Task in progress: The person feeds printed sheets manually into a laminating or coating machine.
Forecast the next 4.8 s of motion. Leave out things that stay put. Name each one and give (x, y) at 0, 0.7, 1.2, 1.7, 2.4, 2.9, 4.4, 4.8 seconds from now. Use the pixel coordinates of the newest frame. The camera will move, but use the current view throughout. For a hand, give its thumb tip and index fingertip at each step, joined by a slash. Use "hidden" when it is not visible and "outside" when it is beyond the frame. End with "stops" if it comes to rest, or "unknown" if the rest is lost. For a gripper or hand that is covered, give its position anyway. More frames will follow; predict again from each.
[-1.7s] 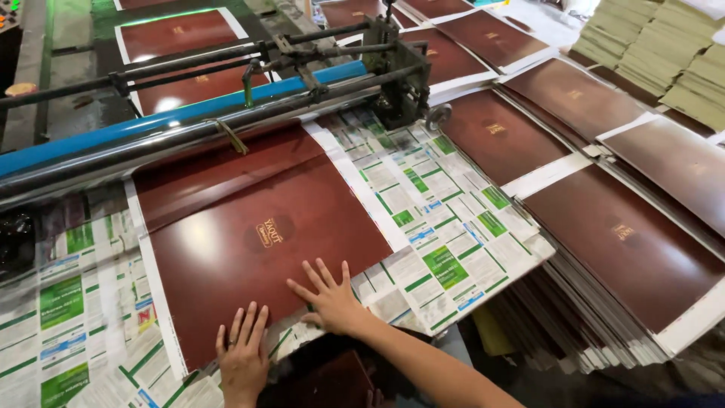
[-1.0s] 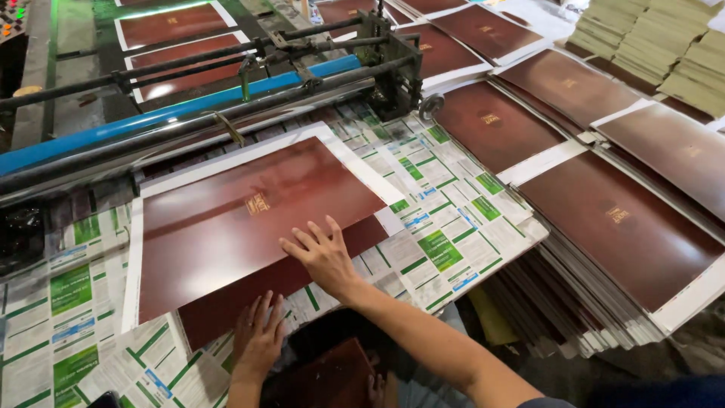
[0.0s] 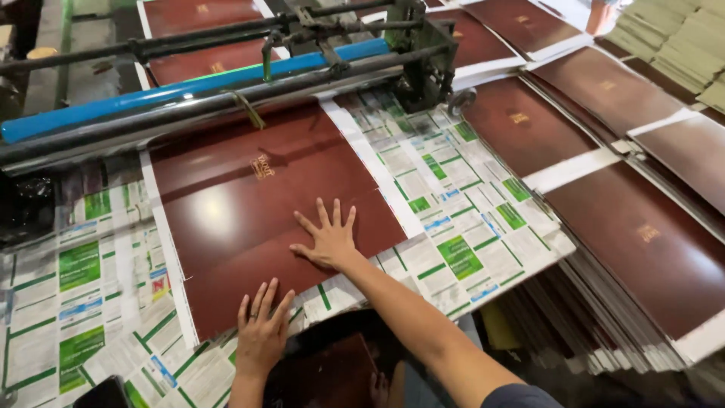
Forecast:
maroon printed sheet with gold logo: (263, 169) (213, 57) stops
maroon printed sheet with gold logo: (278, 266) (279, 208) (293, 218) (285, 199) (248, 140) (213, 60) stops
maroon printed sheet with gold logo: hidden hidden hidden hidden (288, 236) (287, 207) (264, 158) (261, 140)
maroon printed sheet with gold logo: hidden hidden hidden hidden hidden hidden (274, 261) (293, 227)
left hand: (286, 312)/(290, 287) (277, 307)/(279, 282) (271, 309)/(270, 286) (290, 311)/(290, 286) (284, 307)/(283, 281) (277, 303)/(266, 281) (286, 309)/(285, 285) (282, 305)/(270, 279)
right hand: (291, 249)/(297, 211) (278, 240)/(288, 199) (321, 266)/(299, 256) (312, 282)/(305, 247) (281, 227)/(282, 192) (303, 288)/(299, 241) (292, 243)/(294, 204) (284, 224)/(290, 185)

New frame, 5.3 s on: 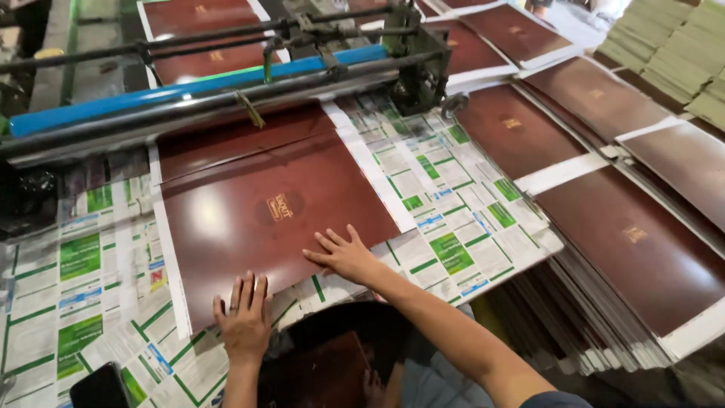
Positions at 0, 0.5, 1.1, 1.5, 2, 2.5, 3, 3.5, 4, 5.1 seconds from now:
maroon printed sheet with gold logo: (279, 209) (275, 196) (260, 175) (251, 159) (250, 137) (250, 137) (250, 137) (250, 137) (250, 137) hidden
maroon printed sheet with gold logo: hidden (272, 280) (290, 262) (284, 257) (281, 209) (276, 208) (276, 191) (271, 164) (227, 63) (227, 63)
maroon printed sheet with gold logo: hidden hidden hidden hidden hidden hidden (283, 273) (279, 252) (284, 204) (288, 187)
left hand: (267, 298)/(259, 278) (286, 301)/(283, 281) (284, 303)/(283, 281) (283, 306)/(282, 285) (273, 296)/(264, 271) (265, 294)/(267, 273) (290, 295)/(280, 272) (286, 300)/(282, 273) (286, 293)/(281, 267) (289, 301)/(284, 276)
right hand: (322, 274)/(304, 251) (326, 249)/(311, 237) (305, 250)/(307, 216) (291, 234)/(294, 200) (294, 260)/(299, 216) (326, 256)/(309, 249) (315, 270)/(308, 239) (299, 238)/(299, 203) (288, 228)/(293, 188) (317, 256)/(308, 231)

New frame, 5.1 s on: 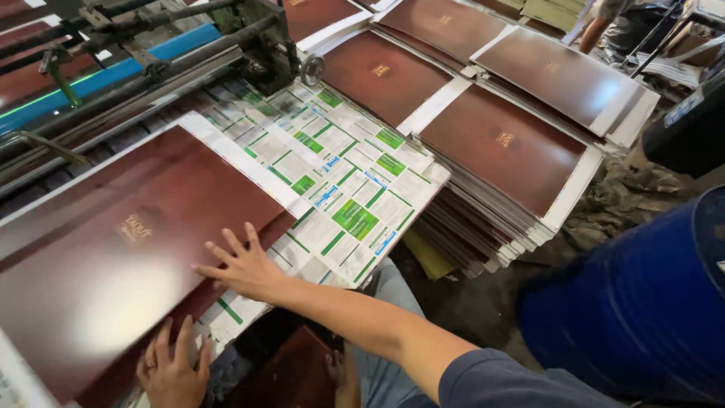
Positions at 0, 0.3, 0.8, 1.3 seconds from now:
maroon printed sheet with gold logo: (136, 230) (125, 225) (88, 205) (88, 178)
maroon printed sheet with gold logo: (181, 317) (162, 320) (160, 299) (153, 242)
right hand: (215, 286)/(192, 265) (209, 299)/(192, 263) (182, 272)/(165, 235) (195, 293)/(184, 249)

